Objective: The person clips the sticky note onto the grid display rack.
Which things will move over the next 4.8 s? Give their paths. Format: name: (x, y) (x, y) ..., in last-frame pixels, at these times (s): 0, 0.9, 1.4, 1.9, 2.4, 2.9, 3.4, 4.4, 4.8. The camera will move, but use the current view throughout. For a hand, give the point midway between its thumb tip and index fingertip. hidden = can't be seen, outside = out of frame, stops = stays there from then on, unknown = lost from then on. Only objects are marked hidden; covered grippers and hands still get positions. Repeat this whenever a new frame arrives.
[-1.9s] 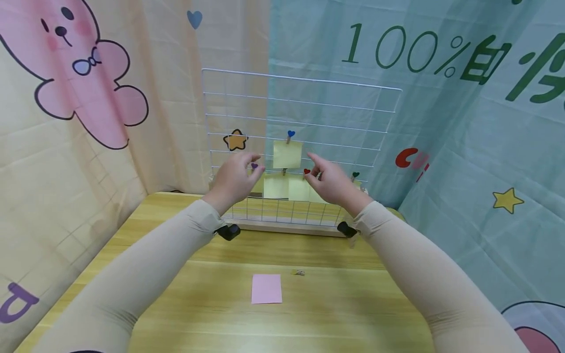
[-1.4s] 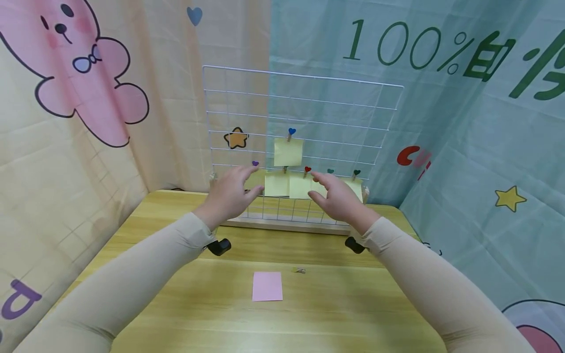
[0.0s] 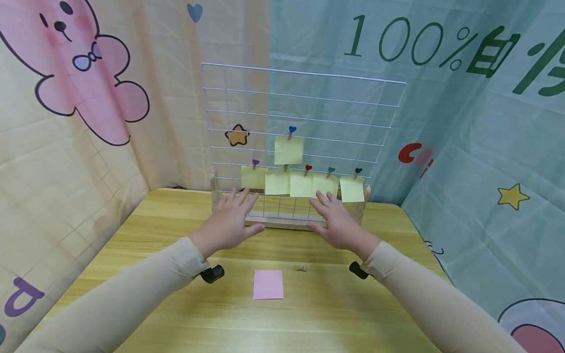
left hand: (259, 211) (259, 244) (260, 267) (260, 284) (260, 286) (258, 287) stops
right hand: (306, 213) (304, 245) (303, 263) (301, 272) (302, 274) (302, 275) (300, 276) (293, 275) (294, 274)

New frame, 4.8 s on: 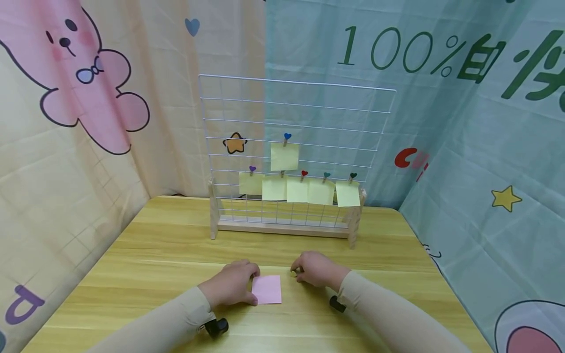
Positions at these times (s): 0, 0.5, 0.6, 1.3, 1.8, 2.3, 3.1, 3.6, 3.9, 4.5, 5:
pink sticky note: (267, 289) (266, 290) (267, 290) (266, 290) (265, 288) (270, 275) (281, 251) (286, 236) (288, 231) (294, 217) (300, 203)
small wooden clothespin with yellow heart: (297, 273) (296, 272) (296, 273) (301, 270) (304, 267) (305, 256) (306, 242) (309, 230) (310, 224) (312, 213) (316, 201)
left hand: (255, 295) (257, 291) (257, 289) (259, 281) (262, 276) (265, 264) (273, 243) (277, 229) (279, 221) (285, 208) (291, 194)
right hand: (292, 279) (291, 279) (292, 279) (298, 274) (299, 267) (304, 256) (307, 242) (309, 230) (311, 225) (313, 213) (316, 201)

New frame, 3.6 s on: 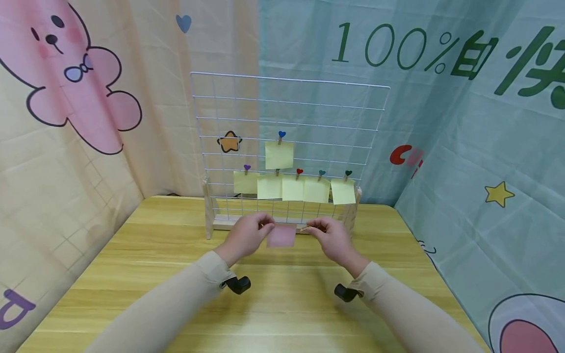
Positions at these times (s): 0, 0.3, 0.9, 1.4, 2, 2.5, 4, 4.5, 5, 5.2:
pink sticky note: (282, 235) (284, 230) (289, 216) (296, 202) (299, 185) (300, 172) (302, 156) stops
small wooden clothespin with yellow heart: (305, 228) (306, 223) (308, 211) (312, 199) (313, 180) (316, 168) (312, 143) stops
left hand: (272, 228) (275, 220) (280, 206) (286, 193) (290, 175) (290, 163) (290, 146) stops
right hand: (305, 228) (306, 223) (309, 211) (312, 199) (315, 179) (318, 166) (313, 141) stops

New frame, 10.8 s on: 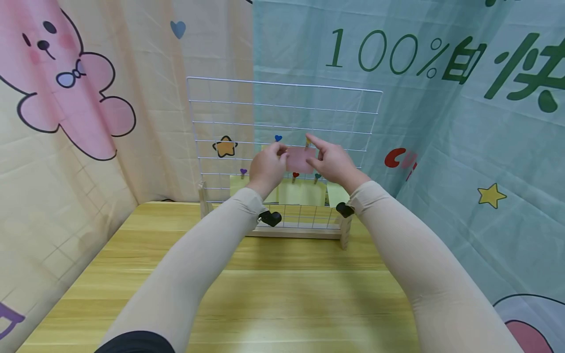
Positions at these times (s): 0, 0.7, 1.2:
left hand: (287, 151) (272, 162) (257, 177)
right hand: (303, 145) (307, 154) (313, 168)

